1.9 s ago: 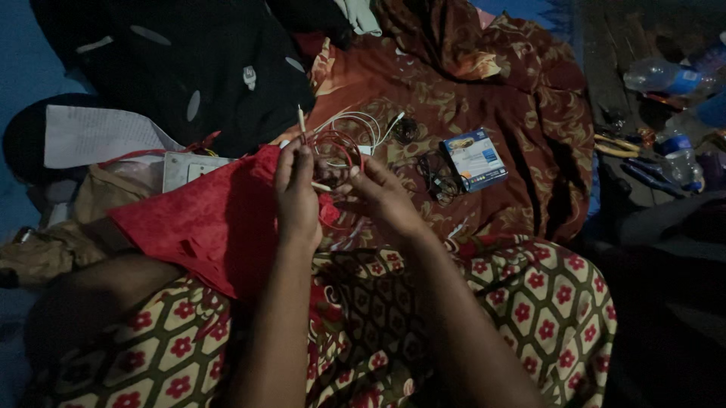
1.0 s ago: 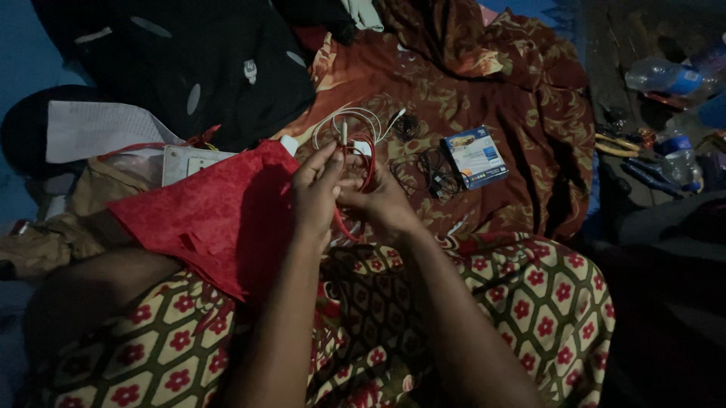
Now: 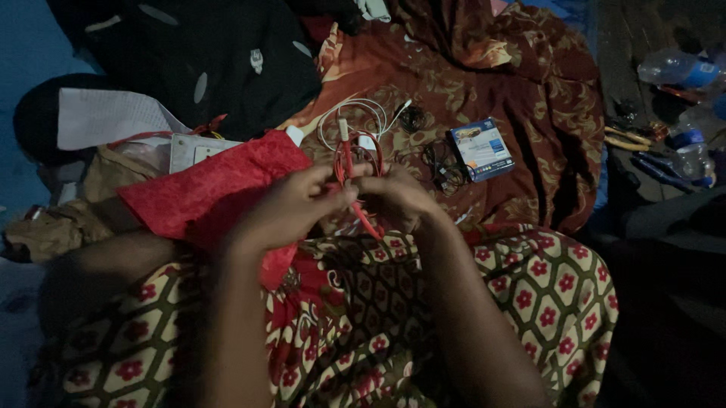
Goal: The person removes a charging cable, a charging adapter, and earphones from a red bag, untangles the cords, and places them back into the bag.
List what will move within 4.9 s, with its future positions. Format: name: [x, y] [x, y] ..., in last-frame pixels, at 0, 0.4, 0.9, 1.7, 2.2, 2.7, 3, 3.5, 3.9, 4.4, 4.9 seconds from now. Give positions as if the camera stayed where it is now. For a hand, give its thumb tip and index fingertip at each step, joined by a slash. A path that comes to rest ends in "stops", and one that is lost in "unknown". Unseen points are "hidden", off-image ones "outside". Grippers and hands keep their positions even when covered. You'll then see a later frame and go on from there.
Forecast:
red charging cable: [356, 176] [350, 182] [350, 185] [411, 135] [413, 137] [374, 187] hidden hidden hidden hidden hidden
red fabric bag: [221, 198] [241, 204] [264, 188] [327, 182] [347, 224] [353, 205] [361, 218] [360, 200] [338, 196] [319, 210] [312, 214]
left hand: [346, 195]/[342, 188] [207, 271]/[225, 231] [286, 207]/[281, 200] [328, 149]/[326, 136] [348, 189]/[371, 176] [339, 157]/[347, 129] [373, 170]/[386, 143] [333, 149]/[339, 132] [317, 136]/[325, 124] [293, 225]/[292, 215] [225, 259]/[206, 249]
right hand: [357, 184]/[354, 182] [349, 194]/[346, 184] [349, 198]/[341, 187] [400, 148]/[396, 143] [383, 155]/[389, 146] [396, 198]/[391, 198] [371, 215]/[364, 195] [376, 219]/[383, 180] [379, 217]/[387, 153] [350, 183]/[351, 150] [352, 179]/[355, 166]

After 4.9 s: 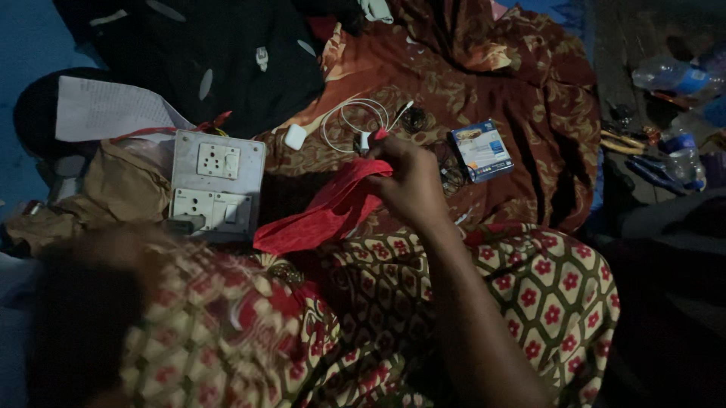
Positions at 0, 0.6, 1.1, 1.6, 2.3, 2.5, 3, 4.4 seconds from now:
red fabric bag: [329, 210] [332, 210] [345, 202] [347, 201] [346, 154] [358, 156] [301, 174] [296, 190]
left hand: [235, 253]/[215, 244] [219, 194]/[198, 178] [377, 187]/[371, 167] [364, 173]/[366, 175] [353, 144]/[349, 115] [354, 140]/[362, 129] [305, 141]/[282, 116] [291, 153]/[277, 118]
right hand: [365, 176]/[369, 163] [366, 178]/[371, 163] [376, 179]/[376, 148] [404, 156]/[404, 140] [382, 154]/[372, 131] [351, 191]/[362, 133] [360, 188]/[348, 148] [373, 160]/[385, 125]

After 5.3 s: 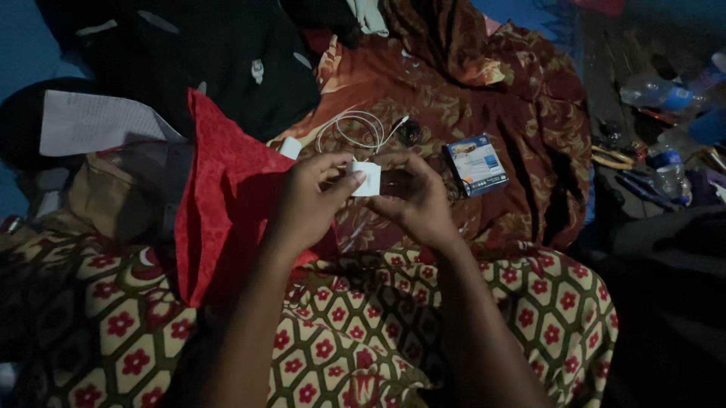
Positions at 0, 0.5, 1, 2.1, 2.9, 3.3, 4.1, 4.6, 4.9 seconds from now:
red fabric bag: [236, 198] [236, 198] [236, 198] [272, 216] [318, 193] [335, 199] [327, 202] [251, 206] [266, 211]
white charging adapter: [365, 179] [370, 180] [367, 193] [351, 188] [387, 177] [402, 187] hidden hidden hidden
left hand: [362, 175]/[354, 157] [359, 184]/[361, 161] [355, 213]/[355, 168] [269, 185]/[275, 191] [299, 187]/[301, 186] [301, 194]/[308, 192] [283, 187]/[296, 193] [195, 185]/[199, 183] [218, 150]/[194, 126]
right hand: [368, 199]/[376, 160] [379, 196]/[378, 173] [374, 218]/[385, 154] [372, 204]/[333, 180] [406, 189]/[374, 162] [411, 198]/[395, 172] [326, 213]/[304, 197] [327, 204]/[325, 202] [341, 193]/[345, 172]

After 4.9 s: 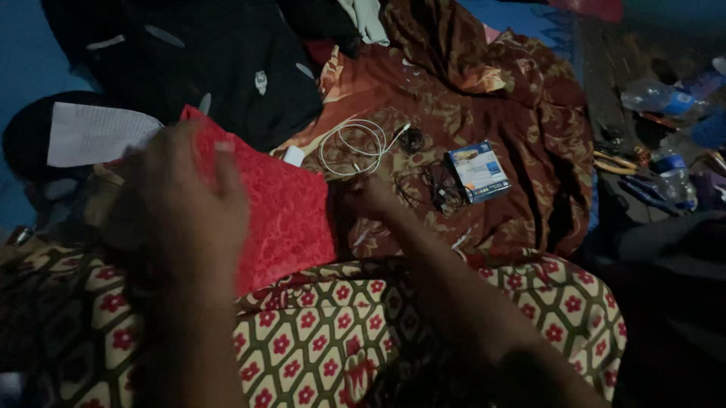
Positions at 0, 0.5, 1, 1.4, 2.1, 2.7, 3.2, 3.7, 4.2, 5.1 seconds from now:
red fabric bag: [272, 215] [232, 208] stops
white charging cable: [356, 146] [360, 149] [375, 144] [388, 172] [377, 182] [364, 183] [382, 188] [384, 211] [420, 189] [383, 174]
left hand: [228, 156]/[206, 132] [364, 202]/[354, 186] [348, 182]/[341, 168] [368, 184]/[365, 176] [351, 174]/[350, 181] [329, 162]/[332, 186] [366, 182]/[361, 197] [371, 191]/[367, 204] [369, 193]/[370, 207] [338, 174]/[339, 165]
right hand: [347, 200]/[351, 179] [363, 187]/[368, 160] [408, 163]/[406, 161] [422, 187]/[410, 187] [433, 187]/[426, 175] [410, 203]/[411, 185] [399, 199]/[392, 189] [427, 183]/[403, 176] [478, 169]/[479, 145] [409, 206]/[414, 172]

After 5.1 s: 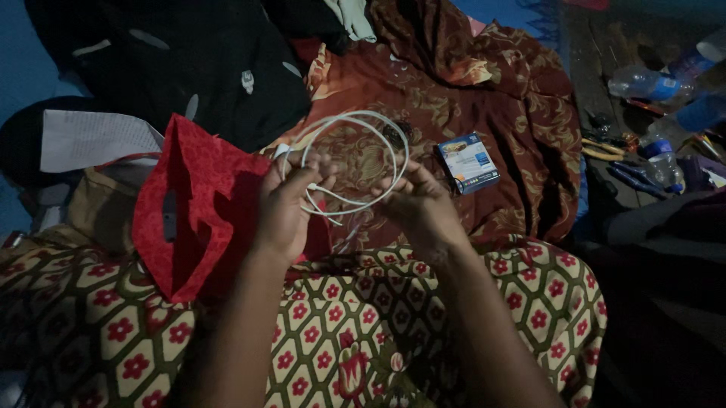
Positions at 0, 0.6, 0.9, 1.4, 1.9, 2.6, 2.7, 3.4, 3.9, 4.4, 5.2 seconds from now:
white charging cable: [352, 163] [350, 219] [361, 194] [358, 194] [352, 184] [345, 180] [332, 174] [363, 199] [353, 193] [340, 181] [315, 173]
left hand: [313, 166]/[313, 157] [353, 208]/[360, 183] [348, 195]/[328, 142] [325, 169]/[340, 170] [315, 160]/[324, 150] [303, 152]/[314, 149] [275, 148]/[282, 134] [353, 185]/[367, 162] [343, 173]/[356, 158] [303, 151]/[319, 175] [284, 154]/[296, 173]
right hand: [387, 195]/[390, 161] [365, 206]/[360, 182] [402, 171]/[392, 173] [421, 164]/[410, 148] [397, 185]/[391, 174] [375, 181]/[371, 172] [374, 181]/[368, 185] [381, 193]/[380, 181] [368, 193]/[364, 197] [379, 185]/[373, 179] [371, 203]/[374, 205]

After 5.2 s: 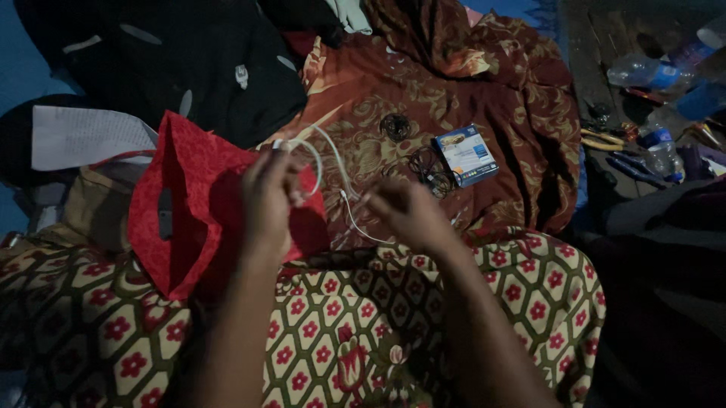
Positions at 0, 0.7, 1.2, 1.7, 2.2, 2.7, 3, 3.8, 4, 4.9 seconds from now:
white charging cable: [312, 170] [295, 165] [370, 211] [315, 156] [345, 218] [329, 187] [314, 162] [337, 210] [343, 222] [343, 209]
left hand: [280, 150]/[293, 170] [306, 154]/[314, 147] [355, 195]/[366, 217] [329, 163]/[336, 154] [358, 209]/[362, 228] [301, 156]/[314, 190] [314, 156]/[335, 151] [352, 187]/[358, 217] [359, 181]/[340, 216] [343, 187]/[332, 194]
right hand: [368, 199]/[372, 201] [363, 229]/[350, 216] [383, 177]/[370, 159] [346, 249]/[336, 242] [366, 214]/[369, 207] [369, 194]/[362, 183] [329, 246]/[317, 222] [344, 211]/[345, 195] [353, 195]/[345, 181] [358, 191]/[349, 189]

